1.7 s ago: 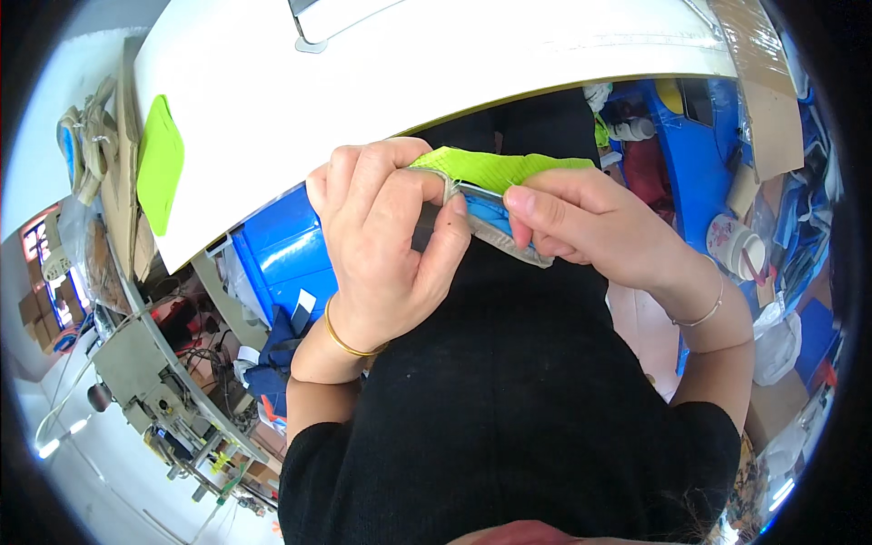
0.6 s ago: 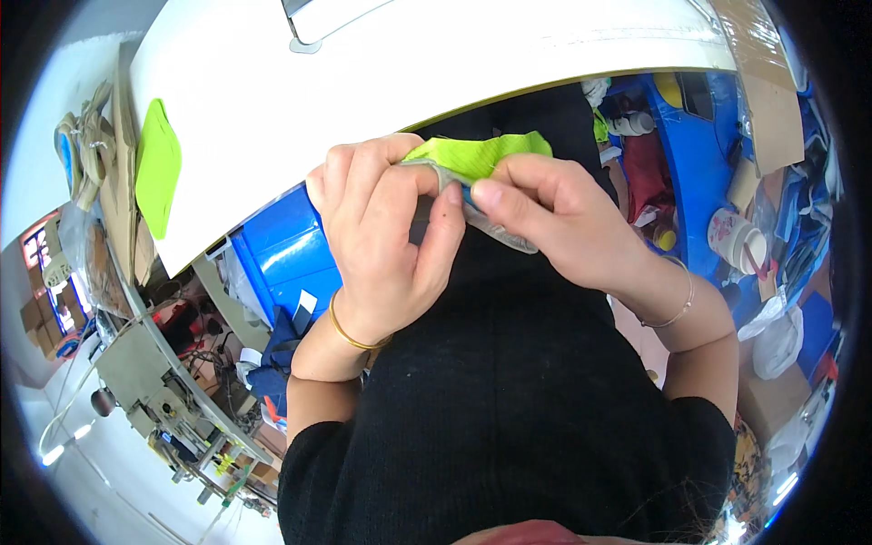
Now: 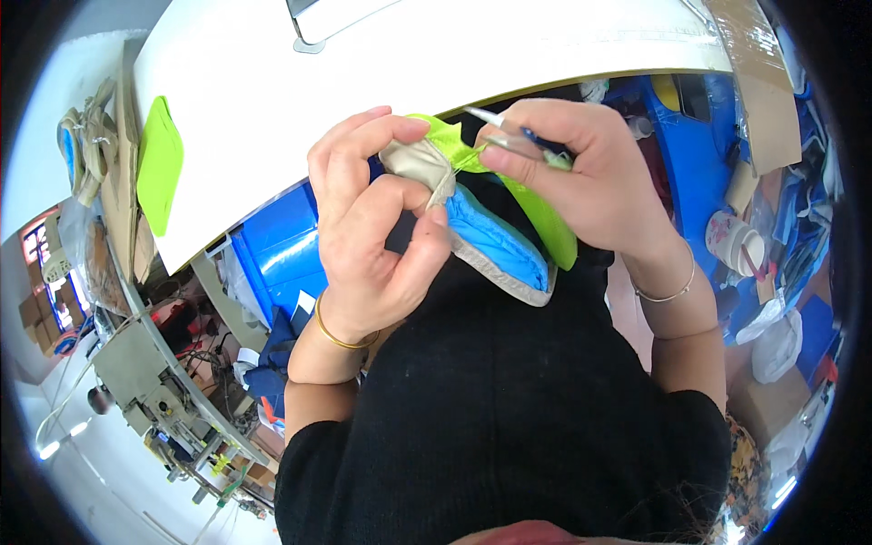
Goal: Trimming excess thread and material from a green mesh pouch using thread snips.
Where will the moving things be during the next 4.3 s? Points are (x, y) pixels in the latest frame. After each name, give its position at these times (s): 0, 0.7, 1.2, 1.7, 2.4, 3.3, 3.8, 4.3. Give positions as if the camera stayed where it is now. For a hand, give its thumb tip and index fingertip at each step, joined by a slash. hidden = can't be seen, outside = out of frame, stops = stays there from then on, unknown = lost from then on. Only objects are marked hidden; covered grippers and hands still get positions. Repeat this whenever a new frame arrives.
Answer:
green mesh pouch with blue lining: (477, 211) (495, 224) (479, 195) (481, 197) (487, 200) (507, 220) (314, 86) (320, 138)
thread snips with green and blue handles: (520, 140) (503, 165) (513, 203) (505, 198) (526, 167) (520, 182) (421, 79) (491, 133)
left hand: (435, 209)/(416, 212) (432, 207)/(424, 200) (450, 194)/(444, 184) (455, 204)/(451, 193) (468, 207)/(459, 199) (458, 206)/(452, 196) (289, 119)/(267, 133) (384, 100)/(382, 88)
right hand: (491, 164)/(508, 160) (496, 165)/(495, 148) (533, 201)/(528, 248) (511, 190)/(537, 258) (493, 195)/(505, 173) (509, 191)/(499, 168) (368, 112)/(346, 123) (464, 124)/(462, 120)

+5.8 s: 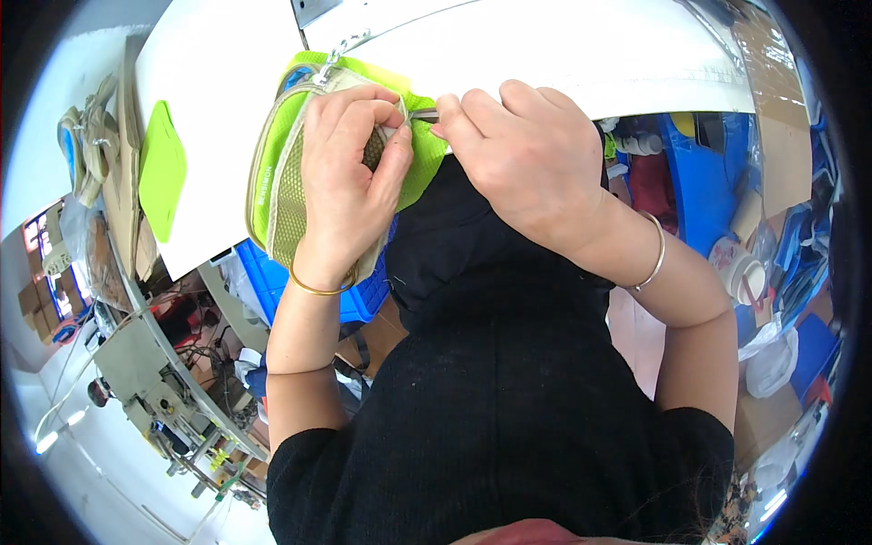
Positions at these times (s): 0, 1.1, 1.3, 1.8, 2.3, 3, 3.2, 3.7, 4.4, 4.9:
green mesh pouch with blue lining: (334, 163) (348, 184) (353, 177) (355, 180) (355, 175) (363, 182) (363, 179) (355, 182) (362, 188) (359, 189)
thread snips with green and blue handles: (431, 116) (498, 156) (461, 175) (463, 177) (490, 157) (484, 202) (482, 214) (474, 160) (530, 189) (454, 190)
left hand: (400, 134)/(395, 124) (419, 163)/(411, 160) (426, 157)/(420, 154) (431, 160)/(424, 158) (434, 186)/(435, 176) (432, 174)/(429, 167) (439, 177)/(431, 169) (455, 193)/(447, 189) (411, 183)/(404, 179) (417, 185)/(410, 178)
right hand: (472, 136)/(467, 117) (464, 167)/(485, 161) (477, 179)/(463, 221) (473, 165)/(461, 214) (449, 156)/(466, 149) (505, 199)/(489, 223) (490, 187)/(481, 245) (485, 156)/(480, 219) (485, 182)/(488, 188) (458, 172)/(455, 226)

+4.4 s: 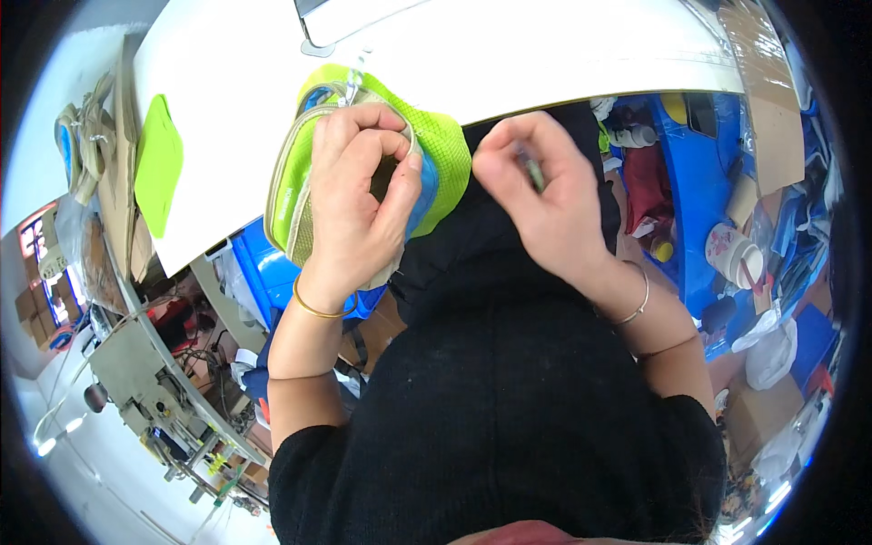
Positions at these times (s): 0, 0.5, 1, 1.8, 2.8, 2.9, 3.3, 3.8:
green mesh pouch with blue lining: (361, 166) (358, 168) (358, 167) (359, 166) (361, 151) (365, 159) (387, 157) (385, 155)
thread snips with green and blue handles: (529, 163) (452, 169) (451, 164) (521, 18) (466, 99) (464, 113) (513, 106) (477, 162)
left hand: (410, 161)/(403, 157) (416, 164)/(409, 156) (417, 167)/(409, 159) (431, 188)/(423, 183) (426, 158)/(411, 151) (431, 152)/(412, 146) (430, 150)/(420, 150) (437, 153)/(427, 147)
right hand: (483, 155)/(486, 165) (456, 150)/(454, 205) (454, 146)/(455, 201) (475, 25)/(468, 66) (443, 127)/(485, 123) (446, 131)/(480, 130) (486, 120)/(496, 116) (475, 134)/(478, 202)

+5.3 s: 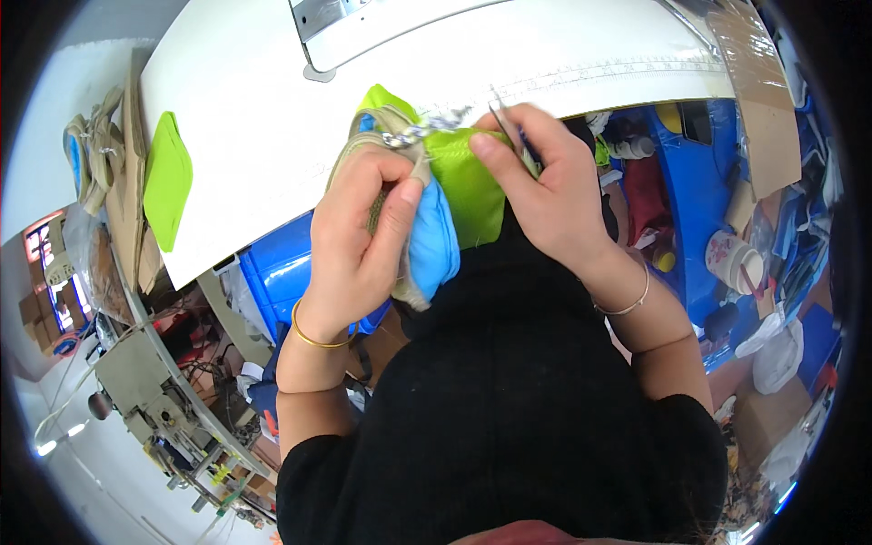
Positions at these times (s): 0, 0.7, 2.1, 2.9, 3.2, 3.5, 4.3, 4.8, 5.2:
green mesh pouch with blue lining: (420, 191) (422, 183) (422, 183) (379, 144) (342, 99) (340, 158) (349, 161) stops
thread snips with green and blue handles: (512, 134) (483, 194) (558, 128) (530, 115) (503, 101) (490, 153) (471, 192) (469, 182) (466, 178)
left hand: (415, 186)/(409, 185) (430, 177)/(422, 179) (443, 197)/(433, 195) (416, 161)/(386, 126) (403, 129)/(380, 92) (418, 150)/(414, 138) (435, 154)/(427, 150) (432, 152)/(426, 146) (429, 149)/(422, 145)
right hand: (471, 150)/(492, 151) (482, 160)/(485, 232) (490, 177)/(505, 117) (448, 107)/(456, 118) (436, 92)/(436, 105) (451, 140)/(464, 157) (482, 162)/(463, 223) (482, 152)/(461, 213) (474, 147)/(460, 207)

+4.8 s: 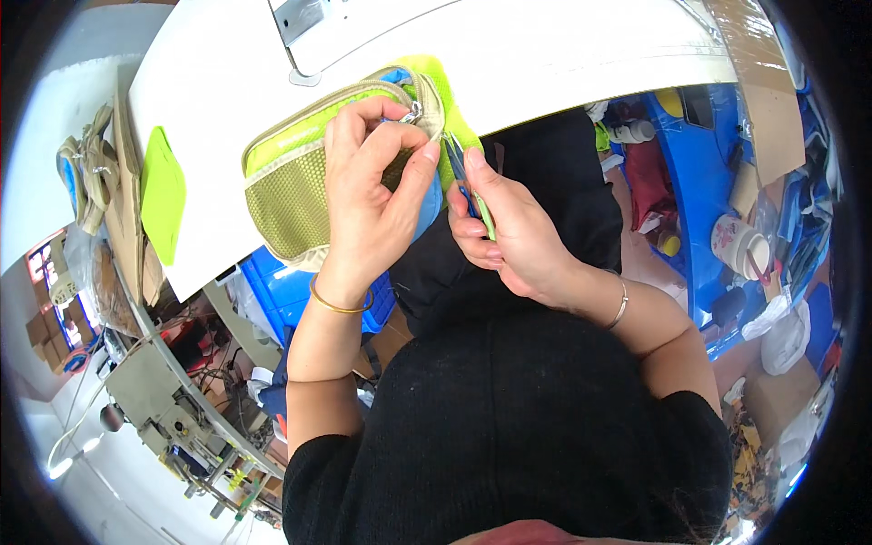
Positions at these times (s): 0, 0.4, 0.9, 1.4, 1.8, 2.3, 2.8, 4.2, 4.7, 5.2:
green mesh pouch with blue lining: (341, 166) (339, 164) (338, 165) (341, 163) (354, 180) (345, 177) (343, 168) (367, 194) (362, 196) (358, 185)
thread snips with green and blue handles: (466, 181) (463, 177) (454, 149) (466, 156) (462, 161) (457, 167) (457, 156) (459, 182) (448, 169) (499, 122)
left hand: (426, 151)/(419, 146) (423, 148)/(416, 145) (422, 147)/(412, 146) (410, 170)/(408, 157) (397, 158)/(392, 155) (404, 159)/(396, 154) (415, 164)/(409, 161) (400, 152)/(391, 146) (404, 165)/(393, 156) (410, 177)/(411, 170)
right hand: (478, 149)/(460, 212) (470, 145)/(459, 207) (454, 157)/(463, 199) (438, 161)/(460, 161) (501, 173)/(486, 165) (469, 127)/(448, 200) (462, 117)/(446, 182) (468, 147)/(447, 216) (456, 126)/(446, 207) (452, 133)/(457, 132)

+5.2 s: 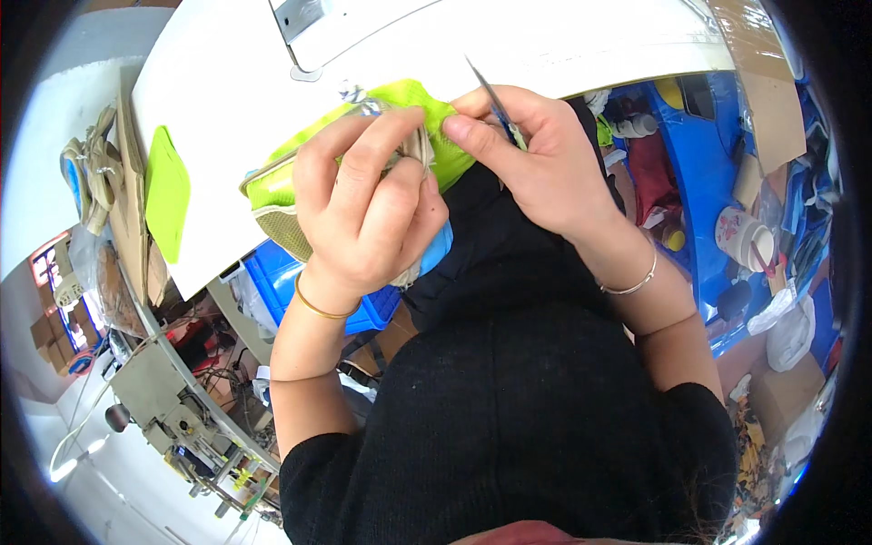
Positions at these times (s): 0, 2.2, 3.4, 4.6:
green mesh pouch with blue lining: (361, 174) (480, 235) (490, 243) (471, 253)
thread snips with green and blue handles: (500, 112) (490, 178) (528, 203) (501, 226)
left hand: (413, 167)/(413, 158) (473, 212)/(469, 208) (470, 234)/(451, 233) (470, 248)/(459, 250)
right hand: (454, 122)/(459, 122) (499, 181)/(515, 229) (493, 229)/(512, 208) (519, 229)/(535, 279)

